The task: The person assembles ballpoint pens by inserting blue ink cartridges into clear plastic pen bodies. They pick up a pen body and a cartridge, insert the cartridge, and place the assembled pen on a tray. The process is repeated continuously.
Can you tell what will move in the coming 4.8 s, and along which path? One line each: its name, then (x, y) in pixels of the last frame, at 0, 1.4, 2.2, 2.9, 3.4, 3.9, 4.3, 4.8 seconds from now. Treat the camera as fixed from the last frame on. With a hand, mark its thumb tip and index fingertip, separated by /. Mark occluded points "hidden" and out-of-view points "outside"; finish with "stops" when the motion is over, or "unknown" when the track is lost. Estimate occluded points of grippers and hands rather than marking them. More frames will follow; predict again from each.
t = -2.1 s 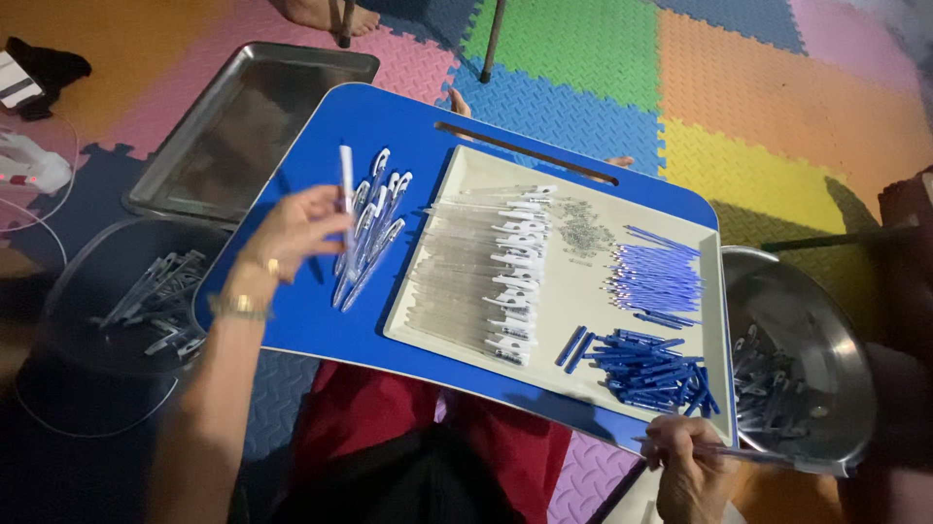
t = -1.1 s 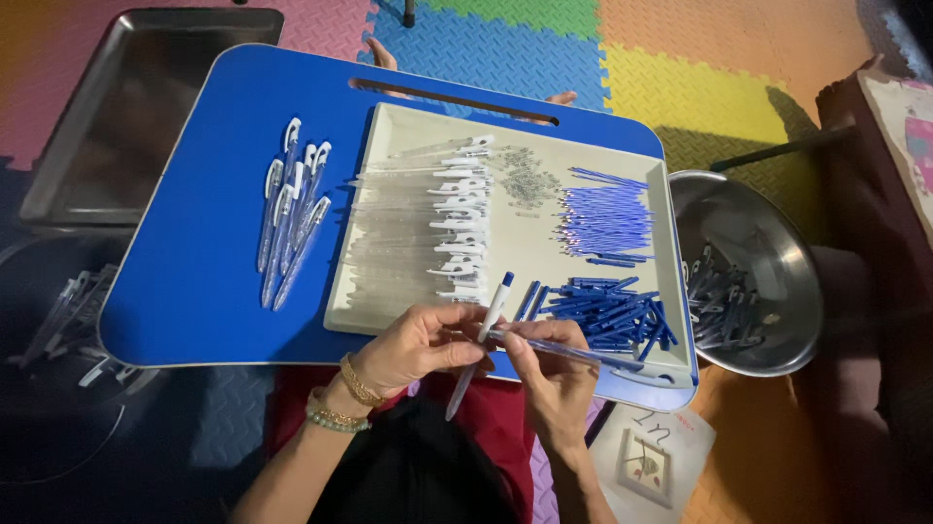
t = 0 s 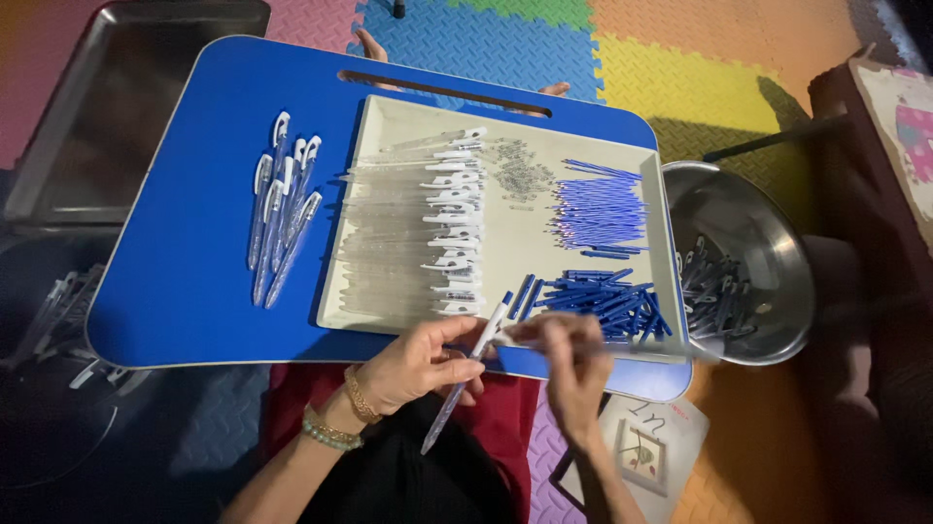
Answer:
clear pen with white clip and blue button: (612, 346) (640, 260) (644, 299) (706, 211) (613, 213) (603, 203) (522, 173) (577, 164)
clear pen body with white clip: (466, 374) (464, 416) (467, 401) (474, 342) (488, 241) (468, 160) (409, 133) hidden
dark blue pen plunger: (507, 298) (584, 315) hidden hidden hidden hidden hidden hidden
thin blue ink cartridge: hidden (539, 344) (549, 324) (614, 225) hidden hidden hidden hidden
left hand: (484, 371)/(501, 334) (486, 416)/(521, 349) (492, 400)/(531, 331) (503, 340)/(536, 285) (509, 250)/(527, 245) (485, 172)/(501, 169) (425, 136)/(440, 131) (476, 144)/(483, 132)
right hand: (545, 326)/(532, 336) (605, 278)/(586, 310) (589, 314)/(569, 298) (664, 212)/(650, 218) (582, 227)/(548, 229) (555, 234)/(546, 226) (514, 207)/(506, 199) (546, 193)/(536, 183)

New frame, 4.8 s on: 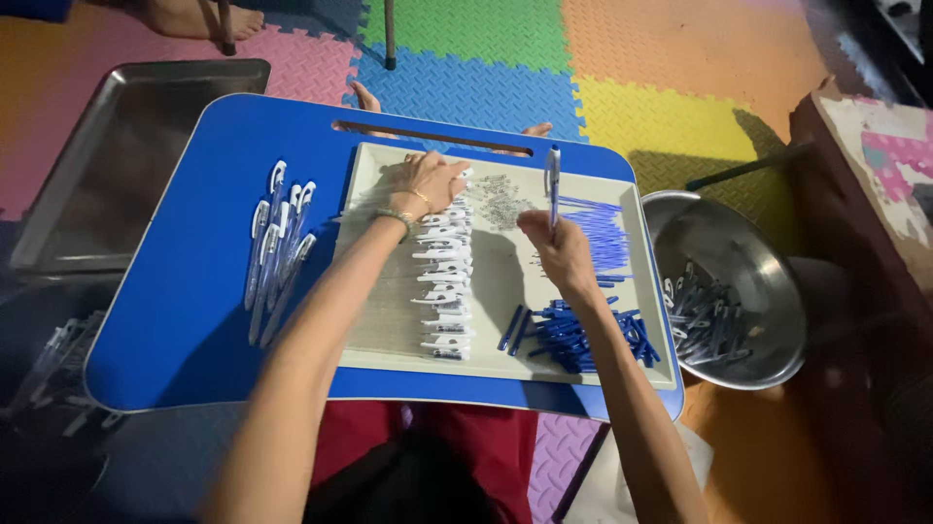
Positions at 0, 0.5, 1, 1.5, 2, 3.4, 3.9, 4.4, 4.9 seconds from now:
clear pen with white clip and blue button: (554, 196) (550, 213) (514, 225) (556, 265) (588, 296) (569, 351) (553, 343) (555, 344) (531, 430)
clear pen body with white clip: (255, 255) (255, 255) (255, 255) (255, 255) (255, 255) (409, 330) (444, 346) (452, 350) (457, 360)
dark blue pen plunger: hidden hidden hidden hidden hidden hidden (476, 273) (486, 285) (490, 288)
left hand: (461, 181)/(468, 170) (468, 189)/(474, 176) (439, 164)/(441, 156) (420, 187)/(424, 178) (411, 174)/(413, 146) (418, 305)/(439, 271) (450, 338)/(475, 313) (459, 350)/(481, 319) (472, 347)/(484, 323)
right hand: (527, 225)/(517, 215) (527, 248)/(515, 238) (508, 256)/(499, 250) (534, 294)/(517, 283) (546, 320)/(532, 309) (503, 330)/(496, 334) (488, 331)/(494, 327) (491, 335)/(497, 332) (468, 349)/(473, 352)

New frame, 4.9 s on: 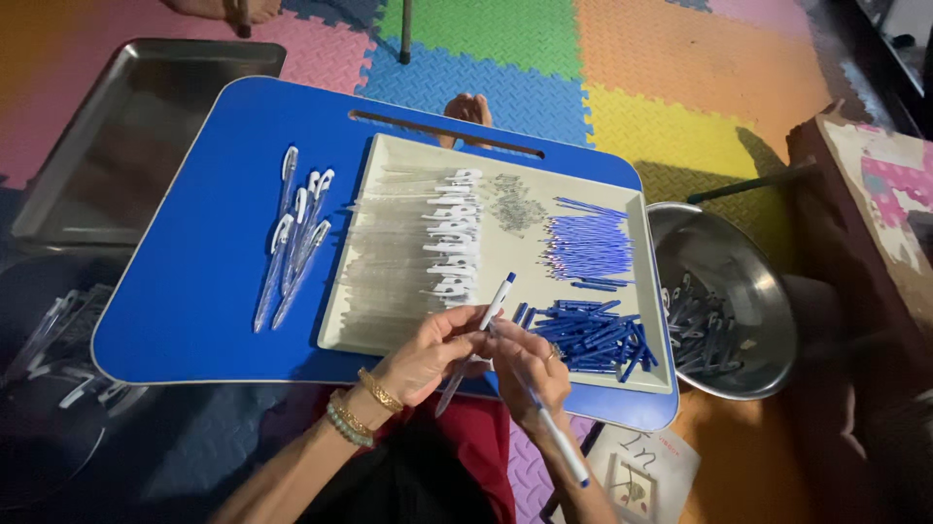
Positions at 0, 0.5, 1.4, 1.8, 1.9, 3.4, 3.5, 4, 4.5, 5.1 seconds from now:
clear pen with white clip and blue button: (545, 416) (531, 425) (690, 268) (662, 294) (670, 313) (639, 269) (646, 267) (598, 232) (536, 213) (551, 217)
clear pen body with white clip: (474, 346) (473, 344) (458, 369) (469, 329) (474, 319) (456, 240) (468, 225) (505, 214) (413, 211) (416, 176)
dark blue pen plunger: (510, 278) (513, 281) (614, 289) hidden hidden hidden hidden hidden hidden hidden
thin blue ink cartridge: hidden hidden hidden (552, 312) (562, 313) (603, 281) (594, 281) hidden hidden hidden
left hand: (489, 334)/(501, 313) (487, 339)/(499, 312) (493, 346)/(516, 326) (510, 326)/(530, 305) (520, 324)/(539, 304) (482, 253)/(493, 250) (496, 238)/(499, 240) (539, 229)/(526, 235) (443, 227)/(451, 220) (453, 187)/(457, 178)
right hand: (488, 336)/(493, 338) (490, 344)/(484, 346) (650, 275)/(633, 281) (642, 323)/(639, 325) (637, 328)/(621, 326) (638, 280)/(638, 277) (625, 273)/(619, 264) (550, 242)/(532, 241) (530, 236)/(522, 231) (535, 235)/(527, 220)

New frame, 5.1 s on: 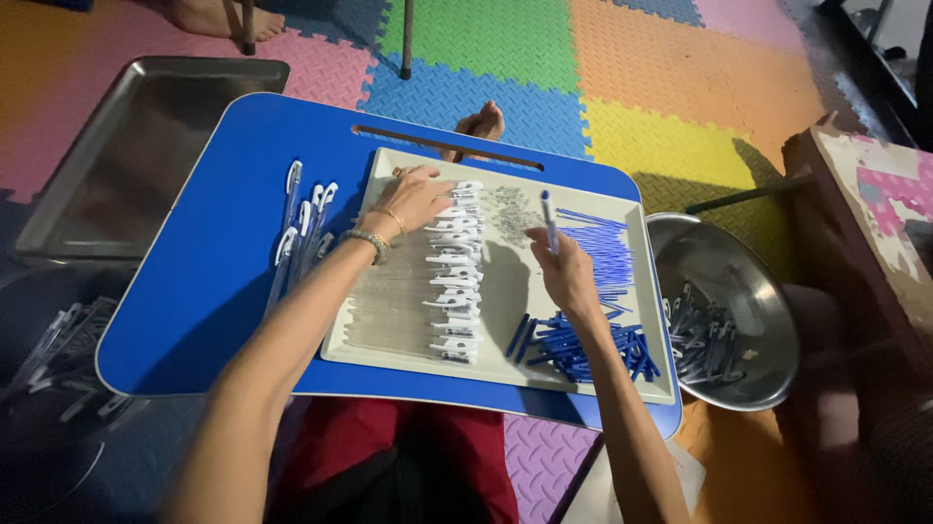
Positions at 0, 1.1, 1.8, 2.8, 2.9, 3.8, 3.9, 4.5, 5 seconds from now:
clear pen with white clip and blue button: (550, 229) (646, 356) (597, 376) (578, 393) (584, 390) (556, 353) (576, 340) (689, 316) (655, 308)
clear pen body with white clip: (289, 208) (304, 188) (480, 349) (474, 377) (471, 378) (452, 392) (458, 388) (466, 391) (476, 339)
dark blue pen plunger: hidden hidden (512, 277) (509, 303) (512, 305) (514, 346) (527, 340) (610, 334) hidden
thin blue ink cartridge: hidden hidden hidden hidden hidden hidden hidden (540, 339) (560, 311)
left hand: (452, 200)/(456, 191) (314, 196)/(314, 176) (483, 343)/(510, 322) (485, 370)/(508, 344) (485, 370)/(507, 344) (480, 373)/(494, 381) (485, 376)/(506, 365) (498, 364)/(519, 342) (512, 329)/(532, 313)
right hand: (533, 246)/(525, 232) (622, 348)/(598, 368) (527, 346)/(533, 344) (507, 358)/(514, 362) (507, 356)/(516, 362) (519, 347)/(509, 350) (535, 333)/(524, 343) (644, 318)/(636, 317) (610, 325)/(599, 305)

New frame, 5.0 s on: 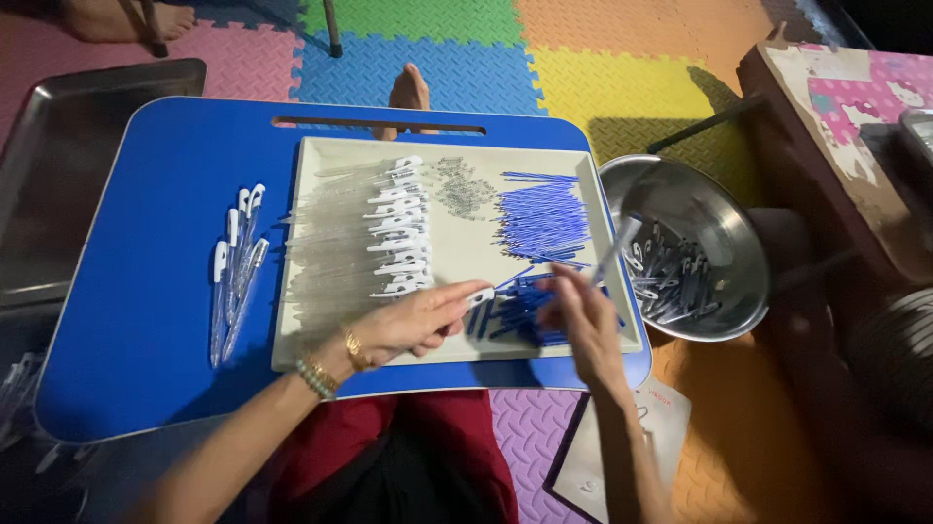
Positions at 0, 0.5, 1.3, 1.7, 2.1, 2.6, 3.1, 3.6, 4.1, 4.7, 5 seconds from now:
clear pen with white clip and blue button: (608, 259) (641, 212) (529, 234) (555, 230) (526, 204) (483, 184) (460, 201) (435, 216) (485, 174) (557, 296) (560, 303)
clear pen body with white clip: (430, 322) (413, 291) (461, 249) (370, 182) (367, 168) (369, 166) hidden hidden hidden hidden hidden
clear pen body with white clip: (241, 236) (241, 236) (241, 236) (241, 236) (241, 236) (241, 236) (241, 236) (241, 236) (235, 242) (244, 222) (315, 253)
thin blue ink cartridge: (513, 278) (524, 247) hidden hidden hidden hidden hidden hidden hidden hidden hidden
left hand: (465, 305)/(486, 285) (441, 282)/(467, 263) (494, 279)/(491, 263) (411, 193)/(422, 180) (395, 177)/(404, 165) (400, 172)/(409, 163) (266, 223)/(258, 192) (256, 244)/(238, 223) (273, 216)/(259, 201) (256, 208)/(251, 211) (325, 249)/(341, 237)
right hand: (565, 284)/(553, 265) (596, 218)/(588, 224) (501, 246)/(496, 282) (513, 257)/(504, 249) (505, 242)/(499, 237) (476, 219)/(469, 215) (463, 236)/(453, 235) (443, 243)/(445, 234) (482, 200)/(482, 214) (538, 294)/(528, 303) (507, 306)/(504, 305)

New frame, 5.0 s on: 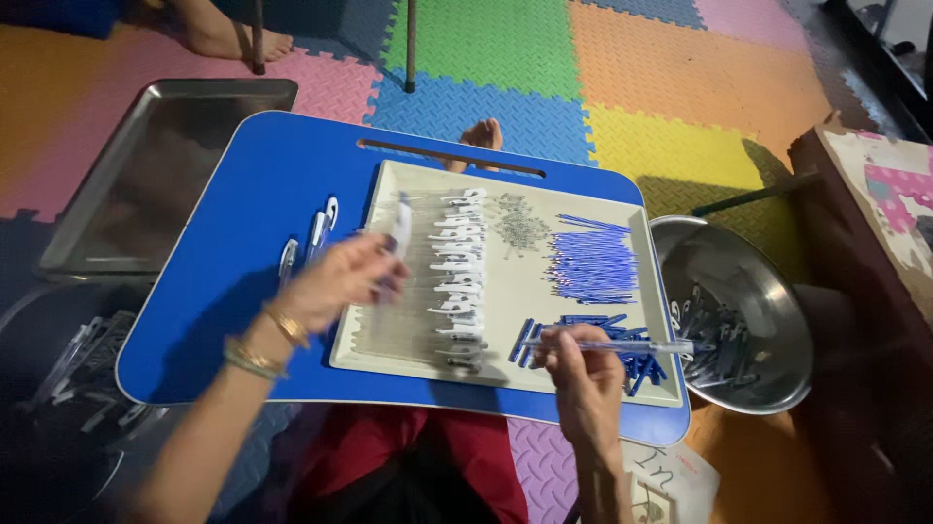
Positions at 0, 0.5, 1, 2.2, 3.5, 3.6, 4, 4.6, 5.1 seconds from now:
clear pen with white clip and blue button: (612, 345) (580, 338) (568, 344) (567, 309) (633, 325) (590, 326) (559, 327) (678, 338) (670, 289)
clear pen body with white clip: (391, 265) (459, 348) (462, 359) (455, 409) (458, 352) (468, 325) (485, 307) (414, 229) (439, 258)
dark blue pen plunger: (404, 198) (500, 276) (491, 286) (522, 340) (569, 329) hidden hidden hidden hidden
thin blue ink cartridge: hidden hidden hidden hidden hidden hidden hidden (575, 321) (590, 297)
left hand: (394, 263)/(407, 254) (462, 332)/(489, 322) (469, 360)/(495, 318) (470, 408)/(516, 359) (472, 357)/(497, 324) (483, 342)/(505, 324) (506, 339)/(498, 325) (428, 250)/(442, 231) (449, 264)/(469, 248)
right hand: (560, 341)/(557, 340) (515, 325)/(528, 320) (510, 334)/(520, 334) (530, 321)/(520, 341) (583, 326)/(561, 320) (553, 322)/(523, 316) (528, 327)/(511, 323) (617, 341)/(608, 329) (638, 304)/(631, 293)

